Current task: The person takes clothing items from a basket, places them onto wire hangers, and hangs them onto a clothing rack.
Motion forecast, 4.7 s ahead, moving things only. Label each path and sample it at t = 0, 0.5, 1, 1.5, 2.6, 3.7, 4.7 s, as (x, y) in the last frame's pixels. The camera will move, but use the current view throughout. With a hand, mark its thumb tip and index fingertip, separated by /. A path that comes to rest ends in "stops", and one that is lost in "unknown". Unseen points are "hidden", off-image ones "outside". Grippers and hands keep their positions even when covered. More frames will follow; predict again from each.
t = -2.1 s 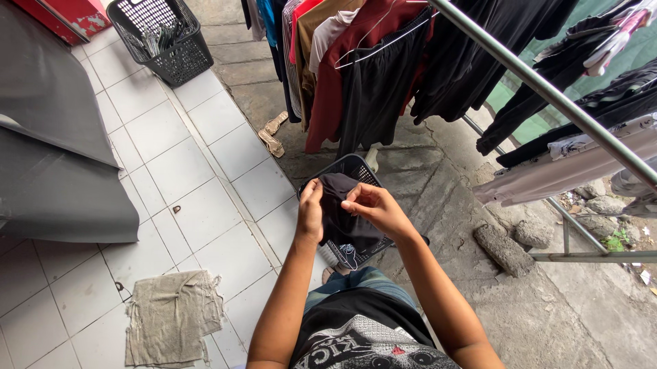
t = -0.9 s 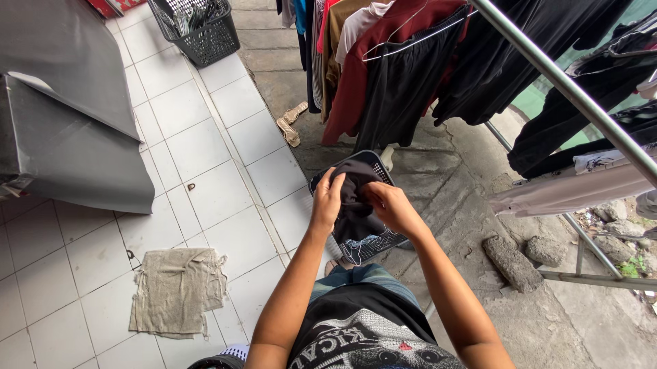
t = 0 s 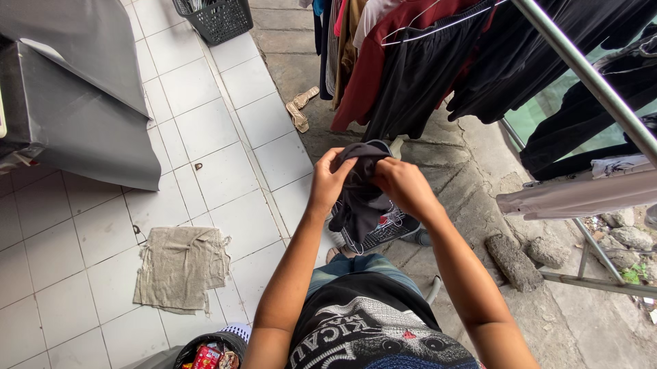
black underwear shorts: (361, 190) (356, 178) (290, 134) (261, 99) (320, 73) (333, 121) (322, 130)
left hand: (354, 158)/(355, 152) (356, 155)/(352, 148) (264, 98)/(276, 101) (260, 84)/(265, 89) (330, 62)/(337, 69) (340, 133)/(333, 121) (339, 96)/(343, 101)
right hand: (374, 178)/(381, 173) (368, 139)/(372, 146) (291, 109)/(296, 107) (296, 82)/(293, 83) (323, 65)/(325, 56) (355, 125)/(365, 121) (340, 139)/(357, 111)

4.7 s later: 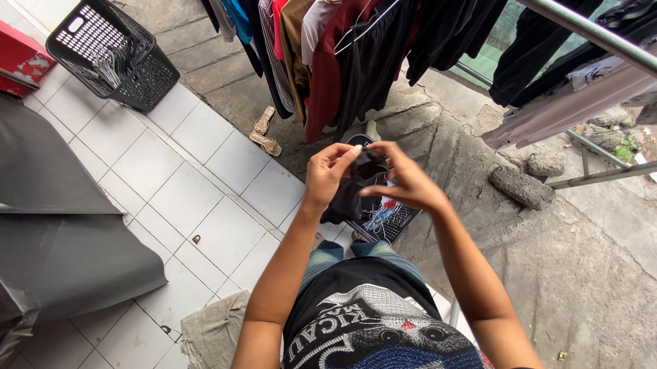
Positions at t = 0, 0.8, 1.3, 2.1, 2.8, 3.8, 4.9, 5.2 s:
black underwear shorts: (352, 187) (374, 145) (380, 158) (371, 158) (366, 165) (265, 166) (110, 47) (99, 7)
left hand: (356, 150)/(359, 151) (373, 105)/(377, 108) (368, 167)/(367, 130) (328, 141)/(322, 137) (311, 177)/(313, 159) (180, 169)/(180, 147) (51, 46)/(55, 38) (75, 7)/(81, 4)
right hand: (372, 187)/(376, 153) (376, 181)/(402, 131) (387, 167)/(388, 142) (422, 151)/(429, 149) (432, 140)/(423, 128) (333, 122)/(313, 110) (161, 10)/(157, 4) outside

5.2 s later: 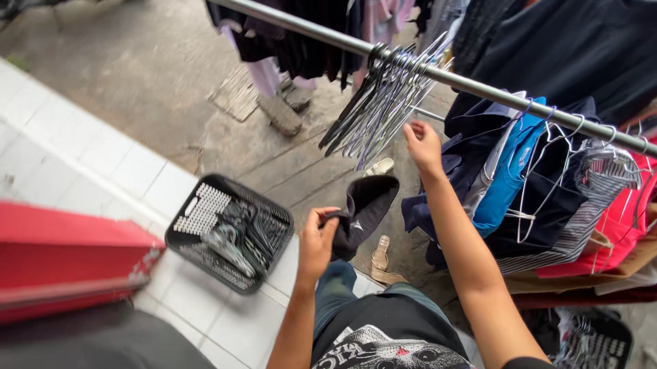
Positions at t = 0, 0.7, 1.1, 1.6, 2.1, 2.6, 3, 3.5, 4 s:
black underwear shorts: (361, 213) (291, 183) (305, 180) (289, 204) (277, 189) (288, 172) (294, 175) (288, 162) (286, 169)
silver wire hanger: hidden (389, 129) (348, 172) (371, 194) (383, 194) (396, 182) (355, 191) (337, 186) (314, 174)
silver wire hanger: hidden (337, 59) (288, 116) (232, 182) stops
left hand: (335, 218)/(335, 211) (295, 160)/(297, 157) (304, 150)/(306, 146) (276, 191)/(280, 188) (262, 164)/(264, 165) (271, 133)/(273, 132) (267, 122)/(272, 119) (260, 108)/(264, 102) (248, 124)/(263, 115)
right hand: (404, 127)/(405, 122) (381, 145)/(376, 146) (353, 194)/(352, 191) (379, 224)/(377, 216) (385, 226)/(383, 217) (452, 201)/(418, 214) (371, 196)/(362, 212) (350, 186)/(347, 205) (337, 190)/(352, 217)

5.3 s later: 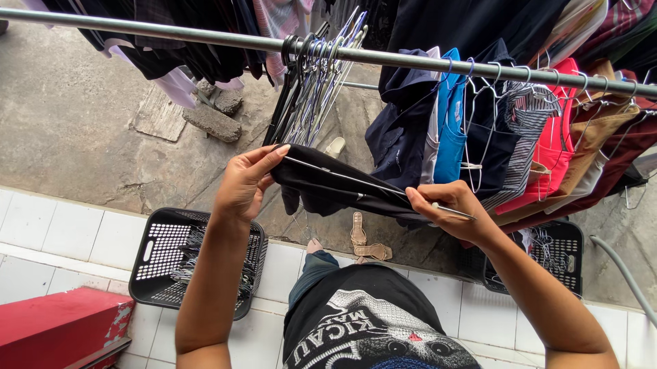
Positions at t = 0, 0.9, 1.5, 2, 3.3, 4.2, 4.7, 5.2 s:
black underwear shorts: (344, 187) (357, 184) (401, 182) (412, 193) (419, 192) (417, 201) (399, 204) (402, 212)
silver wire hanger: (378, 184) (366, 160) (442, 137) (421, 150) (420, 176) (419, 199) (412, 213) (411, 211)
left hand: (280, 152)/(285, 150) (275, 135)/(272, 132) (320, 145)/(324, 142) (367, 141)/(369, 140) (341, 184)/(342, 179) (349, 194)/(358, 182) (349, 199)/(355, 189) (335, 195)/(346, 182)
right hand: (410, 194)/(430, 214) (367, 157)/(369, 163) (442, 109)/(454, 132) (421, 148)/(413, 149) (506, 174)/(503, 167) (504, 201)/(508, 188) (494, 218)/(497, 207) (488, 222)/(487, 211)

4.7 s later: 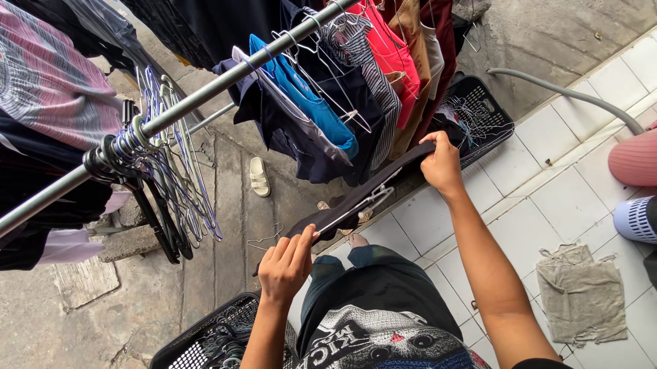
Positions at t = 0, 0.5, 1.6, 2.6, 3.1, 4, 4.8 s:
black underwear shorts: (354, 200) (362, 204) (345, 212) (351, 192) (355, 206) (342, 195) (311, 156)
silver wire hanger: (370, 199) (367, 197) (359, 197) (374, 191) (374, 182) (349, 152) (306, 112)
left hand: (311, 233)/(309, 223) (298, 238)/(298, 222) (265, 230)/(279, 207) (294, 222)/(326, 210) (289, 222)/(321, 199) (297, 180)/(299, 165) (267, 190)/(273, 179)
right hand: (431, 151)/(427, 140) (429, 157)/(422, 149) (427, 170)/(412, 164) (435, 156)/(424, 145) (441, 173)/(421, 164) (399, 171)/(386, 164) (325, 136)/(318, 139)

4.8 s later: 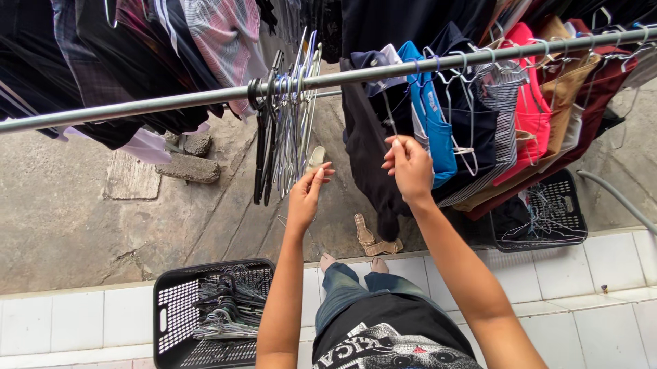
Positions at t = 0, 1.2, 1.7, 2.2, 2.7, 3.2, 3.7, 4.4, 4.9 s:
black underwear shorts: (370, 154) (369, 130) (365, 125) stops
silver wire hanger: (283, 221) (283, 221) (283, 221) (283, 221) (283, 221) (283, 221) (319, 214) (338, 233) (399, 289)
left hand: (321, 172)/(329, 164) (339, 196)/(344, 190) (324, 235)/(320, 228) (349, 262)/(337, 260) (332, 255)/(321, 254) (336, 254)/(315, 255) (338, 251)/(318, 250) (352, 265)/(321, 264) (367, 294)/(355, 268)
right hand: (396, 143)/(388, 142) (394, 133)/(392, 134) (374, 178)/(369, 162) (350, 227)/(340, 217) (331, 232)/(329, 228) (330, 229)/(331, 227) (338, 229)/(341, 227) (366, 238)/(360, 236) (473, 294)/(457, 290)

